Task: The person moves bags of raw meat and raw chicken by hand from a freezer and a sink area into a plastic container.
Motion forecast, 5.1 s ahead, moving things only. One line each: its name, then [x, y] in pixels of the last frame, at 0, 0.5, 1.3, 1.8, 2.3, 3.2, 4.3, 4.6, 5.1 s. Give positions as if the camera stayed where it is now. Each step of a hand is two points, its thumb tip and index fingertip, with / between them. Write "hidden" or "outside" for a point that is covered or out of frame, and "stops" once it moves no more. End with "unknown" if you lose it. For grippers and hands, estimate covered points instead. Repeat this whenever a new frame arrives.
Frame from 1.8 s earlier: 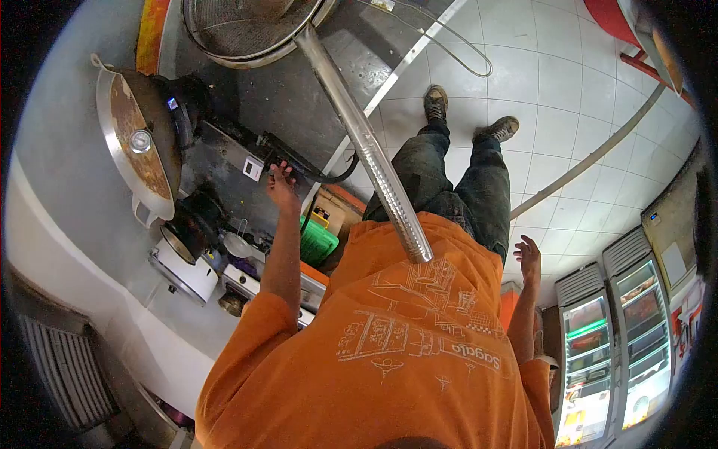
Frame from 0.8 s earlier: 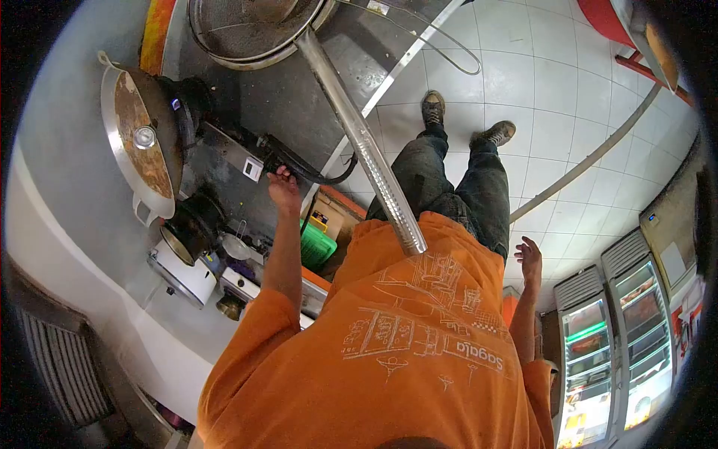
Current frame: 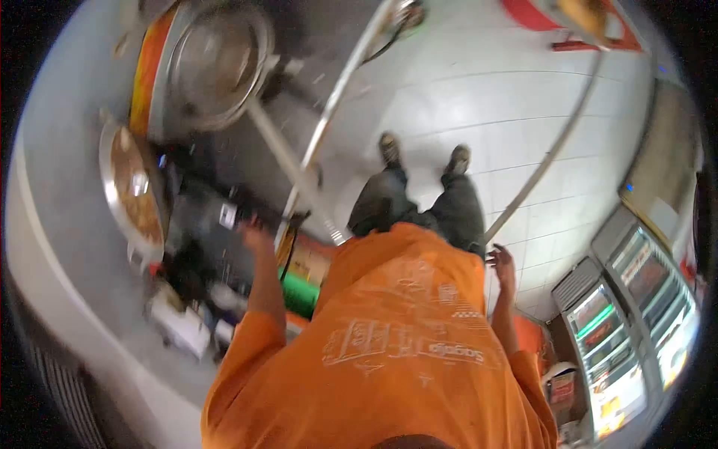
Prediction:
left hand: [241, 221]/[247, 214] [433, 185]/[432, 184] [656, 107]/[657, 106] unknown
right hand: [497, 251]/[492, 244] [539, 271]/[537, 266] [612, 237]/[610, 237] [654, 172]/[653, 172] unknown

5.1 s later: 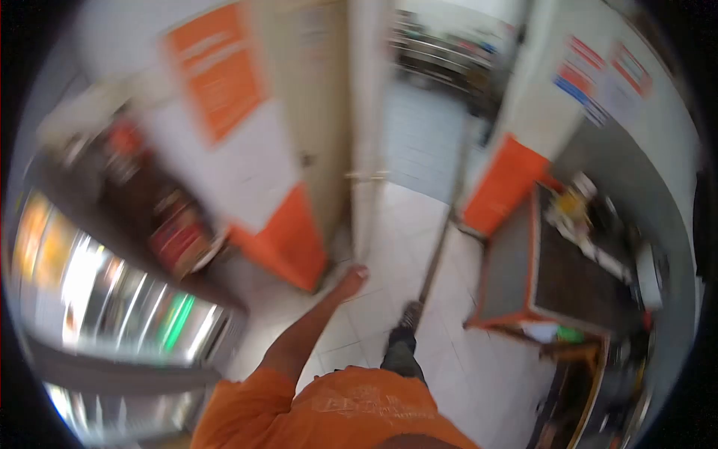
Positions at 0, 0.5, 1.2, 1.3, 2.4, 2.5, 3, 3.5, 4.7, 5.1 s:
left hand: [366, 275]/[365, 270] [384, 217]/[379, 221] [415, 97]/[415, 100] [414, 87]/[413, 90] [406, 42]/[406, 44] [413, 33]/[413, 35] [428, 37]/[429, 38] [439, 50]/[440, 52] stops
right hand: [448, 413]/[446, 416] [471, 224]/[469, 225] [475, 122]/[473, 124] [478, 118]/[476, 119] [444, 51]/[444, 52] [445, 49]/[444, 50] [439, 39]/[438, 39] [438, 46]/[437, 48] stops

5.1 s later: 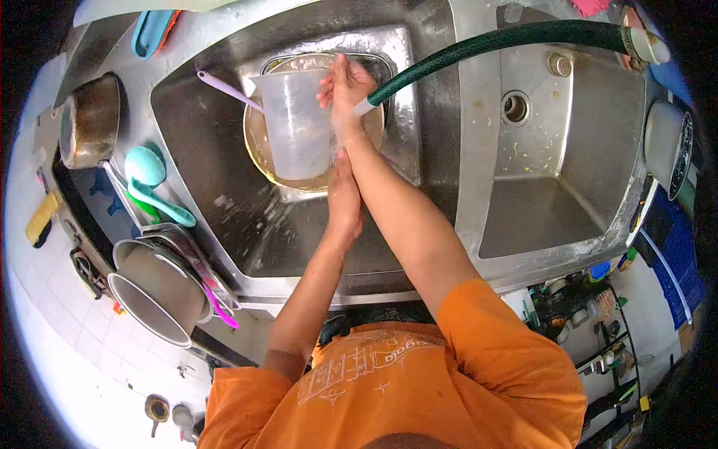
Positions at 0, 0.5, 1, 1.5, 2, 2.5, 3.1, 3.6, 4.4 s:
left hand: [343, 154]/[358, 150] [347, 92]/[358, 90] [345, 90]/[360, 98] [354, 175]/[354, 168] [312, 287]/[300, 260] [269, 388]/[252, 377] [286, 386]/[283, 384] [317, 344]/[326, 334] [300, 364]/[302, 358]
right hand: [335, 59]/[329, 68] [356, 126]/[357, 110] [357, 148]/[359, 124] unknown

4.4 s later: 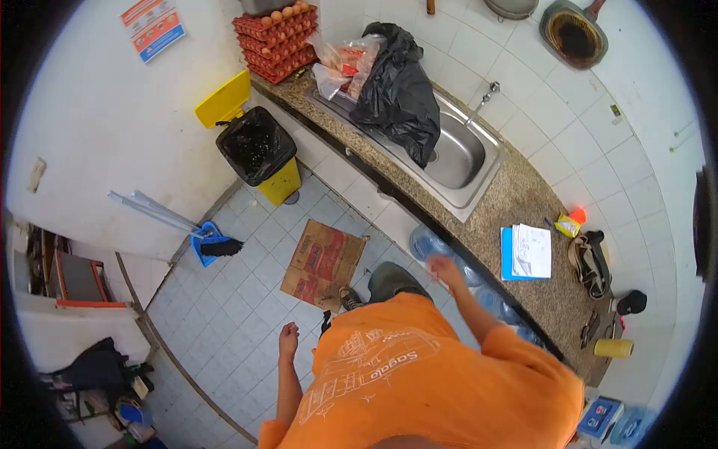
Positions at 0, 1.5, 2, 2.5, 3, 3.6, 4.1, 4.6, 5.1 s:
black plastic bag: [398, 92] [450, 147] [462, 153] [462, 140] [604, 239] [437, 143] [437, 143] hidden hidden
left hand: [294, 326]/[294, 323] [442, 112]/[447, 123] [433, 111]/[453, 93] [452, 105]/[458, 108] [435, 117]/[439, 119] [334, 128]/[337, 130] [290, 328]/[297, 326] [249, 370]/[253, 370] [171, 347]/[173, 347]
right hand: [431, 264]/[429, 263] [471, 119]/[472, 119] [476, 141]/[496, 152] [449, 98]/[485, 111] [558, 235]/[571, 238] [414, 102]/[413, 96] [275, 158]/[266, 157] [289, 225]/[293, 217] [176, 250]/[179, 248]

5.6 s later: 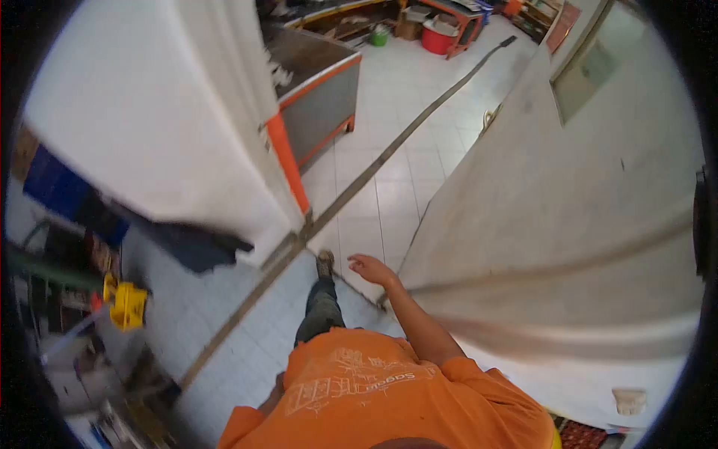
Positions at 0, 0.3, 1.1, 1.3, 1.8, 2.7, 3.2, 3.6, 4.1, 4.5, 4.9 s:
glass fridge door: hidden hidden [576, 86] [576, 86] [576, 86] [576, 86] [581, 79] [555, 76] [537, 94] [528, 87] [525, 77]
left hand: [291, 369]/[293, 372] [295, 231]/[293, 234] [368, 101]/[365, 107] [386, 87]/[384, 92] [444, 43]/[442, 45] [486, 51]/[485, 53] [521, 49]/[520, 51] [544, 67]/[542, 70] [569, 103]/[570, 108] [574, 110]/[577, 114] [560, 95]/[561, 103]
right hand: [351, 266]/[350, 259] [408, 234]/[411, 238] [448, 114]/[449, 118] [458, 91]/[460, 95] [495, 104]/[494, 108] [580, 66]/[584, 66] [571, 55]/[573, 57] [543, 36]/[546, 41] [539, 39]/[543, 48] [539, 42]/[538, 46] [539, 53]/[538, 56]

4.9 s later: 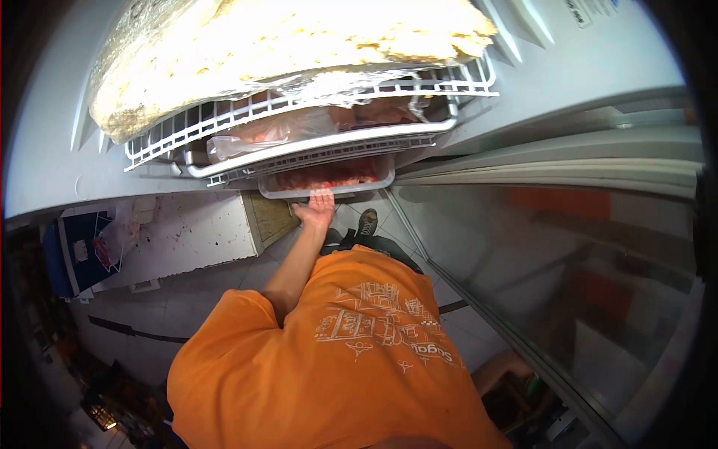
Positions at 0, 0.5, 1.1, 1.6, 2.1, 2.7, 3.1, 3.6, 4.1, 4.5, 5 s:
clear plastic container of bagged chicken: [328, 175] [321, 191] [319, 195] [321, 197] [321, 200] [328, 227] [378, 315] [436, 414] [503, 407] [580, 357] [628, 304]
left hand: [289, 205]/[315, 187] [286, 216]/[321, 209] [267, 202]/[259, 202] [273, 194]/[262, 188] [273, 202]/[265, 199] [276, 211]/[270, 201] [337, 251]/[327, 240] [435, 362]/[439, 350] [503, 363]/[505, 354] [575, 318]/[576, 309] [619, 276]/[619, 270]
right hand: [527, 341]/[524, 333] [382, 193]/[396, 191] [384, 204]/[392, 198] [389, 202]/[398, 194] [383, 186]/[392, 184] [397, 246]/[404, 247] [413, 337]/[414, 340] [417, 418]/[415, 420] [470, 416]/[468, 420] [547, 374]/[546, 379] [608, 321]/[607, 324]

